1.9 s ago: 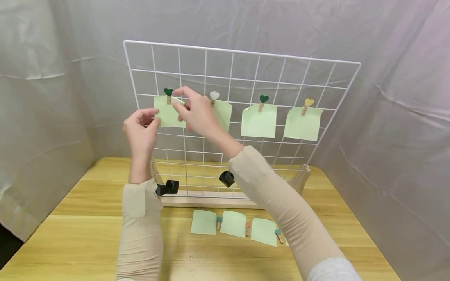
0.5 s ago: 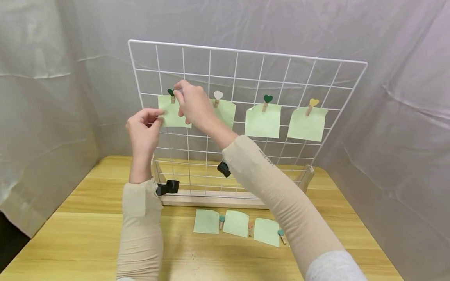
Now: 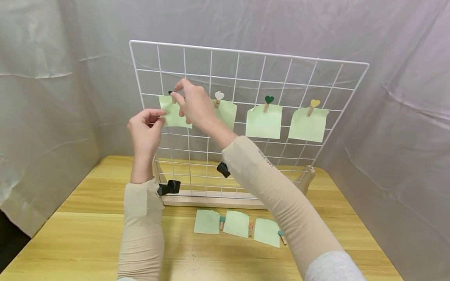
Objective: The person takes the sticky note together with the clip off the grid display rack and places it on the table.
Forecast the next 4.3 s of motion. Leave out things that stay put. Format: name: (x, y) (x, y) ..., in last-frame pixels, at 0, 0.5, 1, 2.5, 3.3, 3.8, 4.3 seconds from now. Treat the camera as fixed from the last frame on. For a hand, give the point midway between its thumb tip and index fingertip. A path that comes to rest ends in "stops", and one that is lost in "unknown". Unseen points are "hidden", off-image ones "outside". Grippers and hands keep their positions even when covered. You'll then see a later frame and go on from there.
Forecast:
light green sticky note: (174, 112) (174, 112) (174, 112) (178, 121) (184, 132) (191, 141) (193, 148)
dark green heart clip: (172, 96) (172, 96) (172, 93) (194, 115) (206, 133) (214, 144) (218, 156)
left hand: (164, 114) (164, 114) (164, 114) (167, 125) (172, 136) (179, 144) (182, 152)
right hand: (174, 92) (173, 93) (174, 89) (198, 110) (210, 129) (217, 141) (222, 152)

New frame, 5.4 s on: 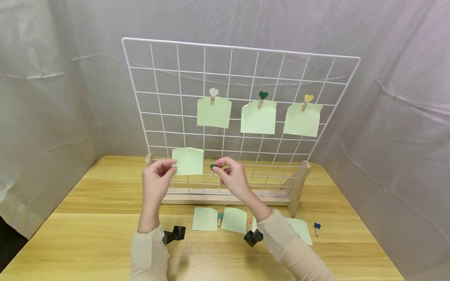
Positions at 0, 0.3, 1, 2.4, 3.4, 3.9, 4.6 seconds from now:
light green sticky note: (188, 162) (188, 165) (187, 176) (182, 193) (177, 201) (174, 209) (174, 215)
dark green heart clip: (212, 169) (211, 172) (207, 186) (199, 201) (192, 206) (191, 213) (190, 218)
left hand: (178, 165) (178, 168) (177, 178) (172, 196) (167, 205) (164, 211) (164, 216)
right hand: (215, 167) (213, 170) (209, 182) (201, 198) (193, 203) (193, 209) (191, 214)

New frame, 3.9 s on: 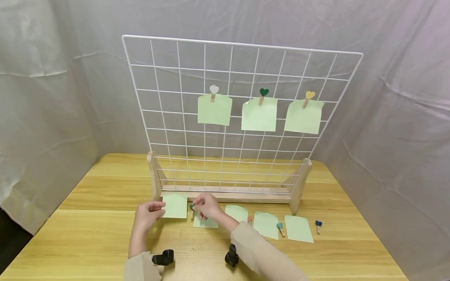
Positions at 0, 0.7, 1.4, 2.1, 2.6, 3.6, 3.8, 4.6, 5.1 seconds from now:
light green sticky note: (175, 206) (175, 213) (175, 214) (178, 218) stops
left hand: (165, 208) (166, 214) (166, 212) (165, 209) (173, 202) (185, 185) (187, 181) (198, 167) (200, 158)
right hand: (194, 206) (192, 211) (193, 212) (199, 204) (204, 198) (207, 184) (207, 181) (206, 173) (205, 161)

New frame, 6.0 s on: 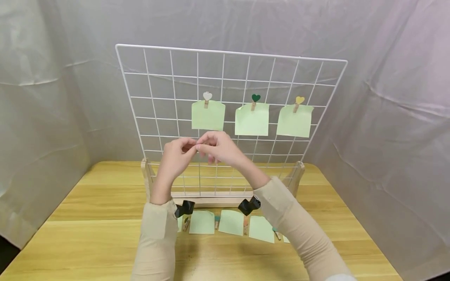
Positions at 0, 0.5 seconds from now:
right hand: (198, 147) (201, 132)

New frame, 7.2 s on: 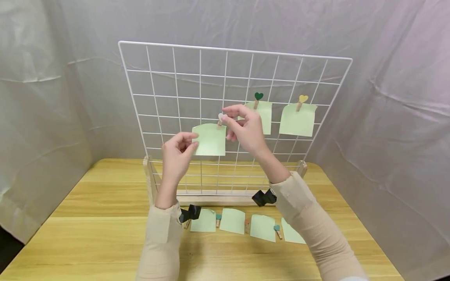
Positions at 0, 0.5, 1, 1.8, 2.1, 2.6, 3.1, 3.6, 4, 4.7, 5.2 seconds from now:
light green sticky note: (209, 140) (209, 149) (206, 158) (202, 174) (198, 179) (190, 187) (174, 191) (166, 199) (156, 203) (144, 210) (137, 215)
white heart clip: (221, 120) (223, 134) (223, 151) (223, 171) (220, 177) (213, 182) (206, 188) (197, 196) (187, 203) (171, 213) (164, 216)
left hand: (198, 139) (199, 149) (196, 158) (193, 174) (188, 179) (180, 188) (164, 193) (156, 199) (146, 203) (134, 211) (127, 218)
right hand: (223, 115) (226, 132) (226, 148) (226, 168) (224, 174) (217, 180) (209, 186) (200, 192) (190, 199) (174, 209) (165, 212)

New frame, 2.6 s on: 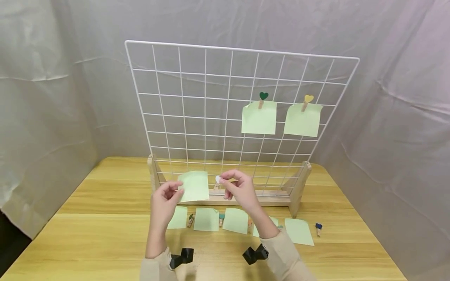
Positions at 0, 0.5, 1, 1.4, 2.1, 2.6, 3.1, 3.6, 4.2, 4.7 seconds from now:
light green sticky note: (193, 187) (178, 190) (170, 198) (160, 201) (149, 208) (142, 213) (138, 218) (138, 222) (138, 227) (138, 228)
white heart clip: (217, 182) (210, 188) (201, 195) (191, 202) (175, 212) (167, 215) (161, 222) (158, 229) (157, 234) (158, 234)
left hand: (184, 187) (168, 192) (160, 198) (150, 201) (138, 209) (131, 216) (128, 222) (127, 225) stops
right hand: (221, 180) (213, 185) (203, 192) (193, 198) (177, 208) (169, 211) (162, 217) (159, 225) (158, 230) (160, 229)

